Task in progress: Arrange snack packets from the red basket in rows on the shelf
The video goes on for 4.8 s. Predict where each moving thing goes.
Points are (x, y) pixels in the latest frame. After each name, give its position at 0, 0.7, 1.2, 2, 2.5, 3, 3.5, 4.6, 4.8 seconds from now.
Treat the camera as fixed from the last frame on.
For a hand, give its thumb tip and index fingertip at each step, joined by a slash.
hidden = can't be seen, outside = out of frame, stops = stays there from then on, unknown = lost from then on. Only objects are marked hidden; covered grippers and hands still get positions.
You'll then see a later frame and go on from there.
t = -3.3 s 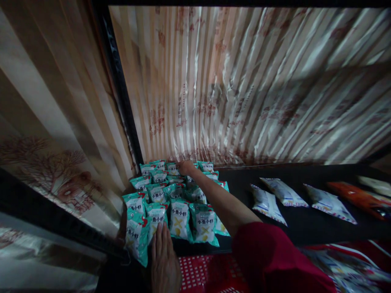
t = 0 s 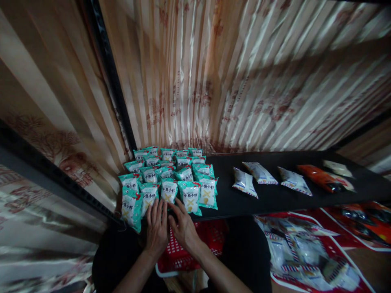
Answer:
left hand: (166, 218)/(167, 204) (166, 220)/(168, 207) (161, 233)/(168, 221) (174, 212)/(180, 201) (173, 217)/(180, 208) (173, 217)/(180, 207) (173, 217)/(181, 207) (186, 215)/(196, 209) (182, 229)/(191, 220)
right hand: (172, 217)/(169, 203) (173, 218)/(169, 204) (174, 219)/(169, 206) (174, 171)/(168, 170) (167, 169)/(164, 168) (166, 167)/(165, 168) (183, 165)/(179, 161) (202, 209)/(200, 198) (201, 209)/(200, 198)

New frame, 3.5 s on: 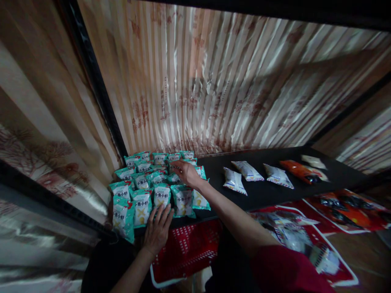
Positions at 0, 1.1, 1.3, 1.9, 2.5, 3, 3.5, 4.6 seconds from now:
left hand: (167, 222)/(174, 211) (180, 218)/(189, 211) (176, 233)/(184, 223) (176, 230)/(184, 222) (177, 223)/(187, 217) stops
right hand: (174, 169)/(170, 165) (195, 210)/(192, 200) (194, 211)/(192, 200) (192, 212)/(192, 200) (189, 180)/(182, 174) (175, 174)/(174, 176) (175, 171)/(175, 174) (182, 160)/(180, 160)

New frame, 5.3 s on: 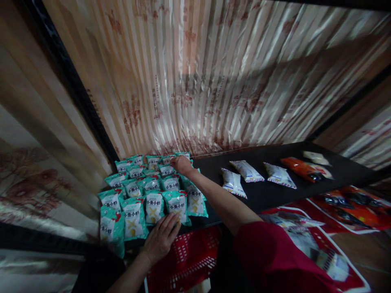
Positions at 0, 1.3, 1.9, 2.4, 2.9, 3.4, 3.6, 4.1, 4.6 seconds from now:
left hand: (169, 233)/(181, 223) (170, 232)/(181, 222) (168, 232)/(181, 222) (168, 232)/(181, 223) (171, 234)/(182, 223) (172, 250)/(185, 239) (172, 254)/(185, 241) (184, 255)/(195, 240) (194, 245)/(204, 232)

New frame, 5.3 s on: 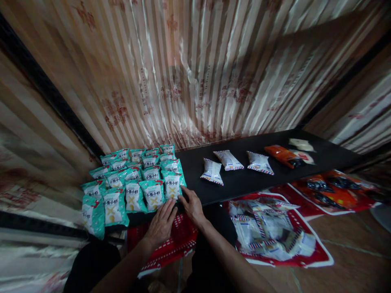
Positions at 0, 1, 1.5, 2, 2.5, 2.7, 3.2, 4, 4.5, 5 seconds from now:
left hand: (168, 219)/(178, 209) (176, 215)/(181, 202) stops
right hand: (180, 196)/(179, 187) (184, 178)/(181, 174) (183, 173)/(180, 174) (179, 167)/(177, 170) (178, 165)/(174, 164) (177, 165)/(173, 165) (185, 157)/(178, 158) (181, 150)/(171, 154) (178, 153)/(170, 156) (182, 155)/(174, 158)

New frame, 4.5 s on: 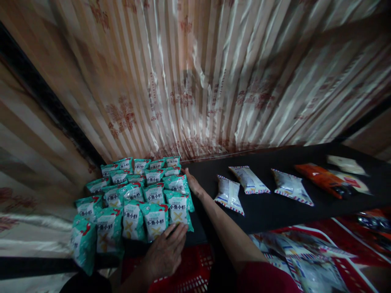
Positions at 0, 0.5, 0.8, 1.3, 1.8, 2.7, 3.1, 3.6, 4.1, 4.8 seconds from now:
left hand: (182, 254)/(187, 235) (182, 253)/(187, 236) (183, 255)/(187, 236) (183, 255)/(187, 236) (182, 255)/(186, 236) (178, 268)/(185, 253) (157, 272)/(164, 251) (156, 273)/(165, 251) (158, 271)/(166, 247) (164, 275)/(173, 253)
right hand: (186, 168)/(176, 170) (191, 172)/(180, 173) (194, 174)/(183, 175) (196, 179)/(185, 179) (193, 180)/(185, 179) (192, 223)/(193, 209) (187, 224)/(188, 212) (188, 223)/(187, 222) (189, 223)/(188, 220) (197, 218)/(194, 206)

